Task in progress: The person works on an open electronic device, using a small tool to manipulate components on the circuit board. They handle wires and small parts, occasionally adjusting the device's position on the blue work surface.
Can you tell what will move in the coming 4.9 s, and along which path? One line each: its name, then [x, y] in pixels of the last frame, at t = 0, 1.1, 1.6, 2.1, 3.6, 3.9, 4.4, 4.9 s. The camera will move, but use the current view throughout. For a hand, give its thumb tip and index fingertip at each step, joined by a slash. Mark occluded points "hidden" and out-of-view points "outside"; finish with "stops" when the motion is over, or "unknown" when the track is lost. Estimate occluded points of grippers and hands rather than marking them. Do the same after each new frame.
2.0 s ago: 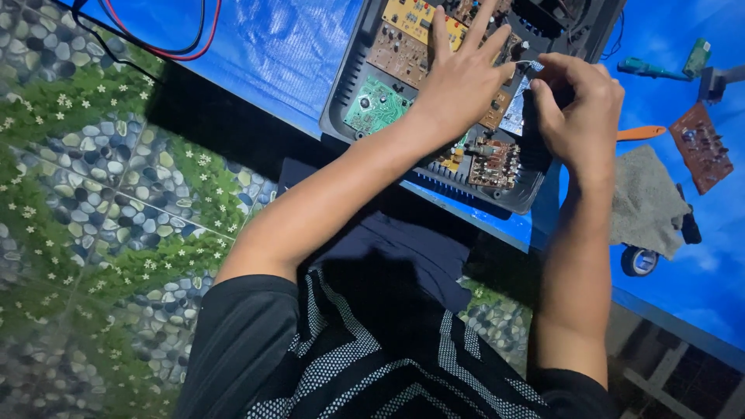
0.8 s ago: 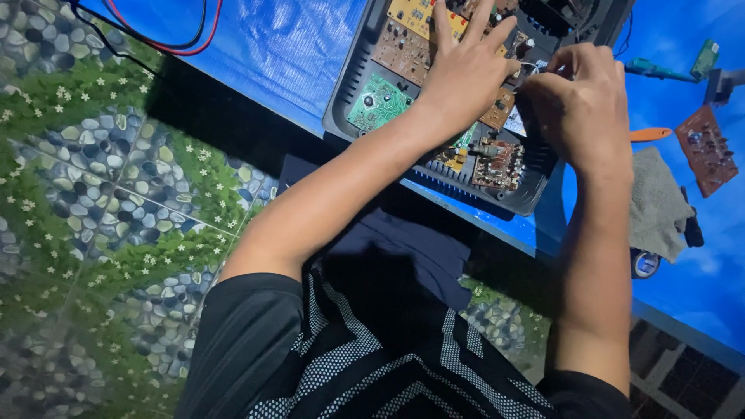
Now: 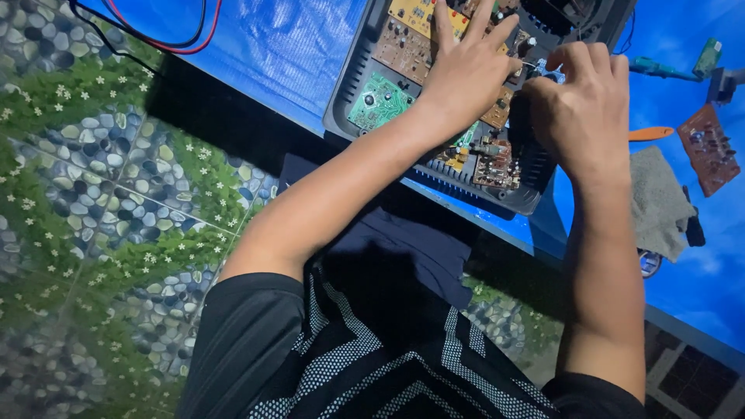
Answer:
left hand: [496, 75]/[506, 68] [501, 70]/[513, 63] [526, 47]/[559, 9] unknown
right hand: [538, 86]/[532, 83] [524, 94]/[528, 84] [556, 95]/[566, 64] [529, 55]/[551, 10] [497, 76]/[502, 37] [499, 80]/[504, 45] [496, 78]/[502, 41] [499, 59]/[507, 18]

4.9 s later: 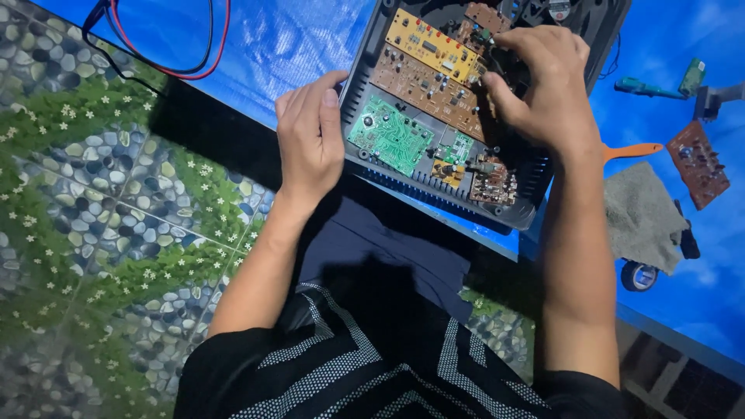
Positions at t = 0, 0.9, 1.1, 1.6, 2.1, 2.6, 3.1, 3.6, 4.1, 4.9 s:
thin dark wire: hidden hidden hidden hidden [678, 21] [654, 37] [621, 60] [572, 94] [570, 62] [571, 47]
left hand: [331, 93]/[346, 75] [326, 109]/[340, 88] [320, 112]/[336, 88] [309, 104]/[328, 77] [317, 140]/[335, 110] [585, 116]/[625, 66] [632, 113]/[610, 134] [585, 70]/[547, 110] [496, 90]/[483, 131] [508, 61]/[484, 113]
right hand: [494, 77]/[500, 39] [573, 94]/[577, 59] [646, 119]/[661, 90] [604, 77]/[625, 51] [659, 50]/[658, 44] [677, 99]/[661, 103] [615, 126]/[615, 104] [567, 132]/[581, 109] [626, 92]/[647, 71] [633, 86]/[626, 74]

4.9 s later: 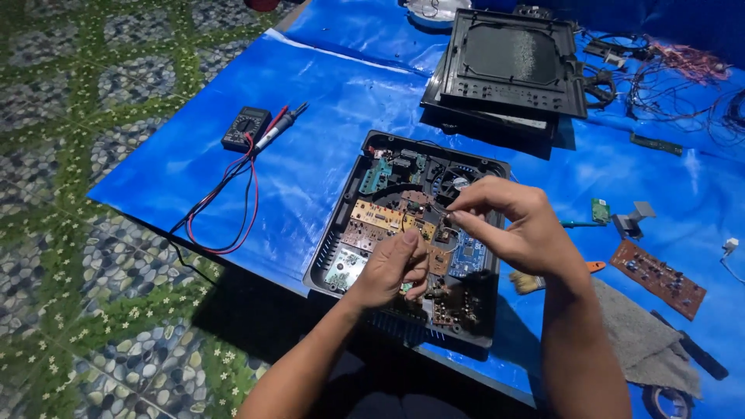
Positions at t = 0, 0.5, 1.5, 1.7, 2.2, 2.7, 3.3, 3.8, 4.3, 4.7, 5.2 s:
thin dark wire: [426, 212] [428, 207] [423, 199] [423, 198] [422, 193] [419, 191] [423, 191] [423, 186] [434, 193] [432, 197] [437, 200]
left hand: [408, 230]/[412, 265] [407, 224]/[412, 257] [411, 218]/[415, 250] [409, 216]/[415, 251] [407, 217]/[413, 249] [406, 216]/[410, 247] [403, 212]/[409, 244] [392, 178]/[401, 174] [428, 195]/[442, 209] [429, 203]/[441, 206] [432, 207]/[440, 214]
right hand: [460, 216]/[446, 209] [462, 214]/[448, 204] [457, 205]/[447, 193] [458, 201]/[448, 190] [457, 200]/[449, 190] [451, 201]/[443, 191] [453, 197]/[447, 191] [452, 190]/[450, 187] [444, 192]/[442, 188] [440, 202]/[440, 196] [442, 203]/[445, 200]

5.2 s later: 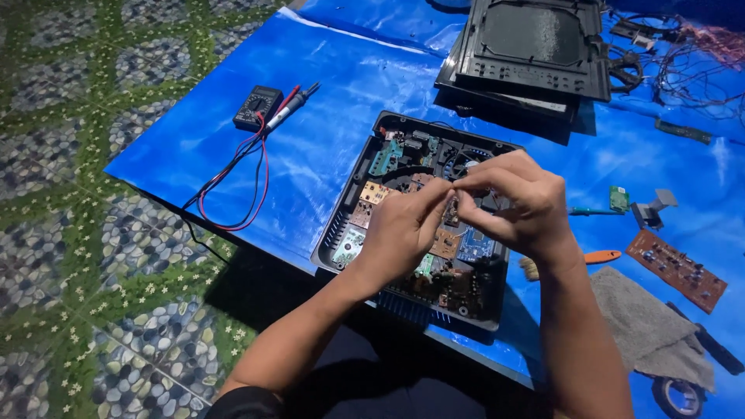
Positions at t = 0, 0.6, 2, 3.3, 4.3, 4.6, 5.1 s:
thin dark wire: [453, 186] [413, 178] [478, 148] [442, 133] [439, 141] [439, 143] [440, 149]
left hand: [447, 194]/[455, 201] [387, 134]/[406, 147] [452, 136]/[465, 155] [424, 142]/[426, 140] [424, 146]/[423, 143] stops
right hand: [458, 189]/[462, 186] [442, 198]/[434, 190] [496, 155]/[497, 146] [464, 151]/[467, 148] [454, 162]/[458, 159] [456, 165]/[459, 161] [458, 171]/[459, 165]

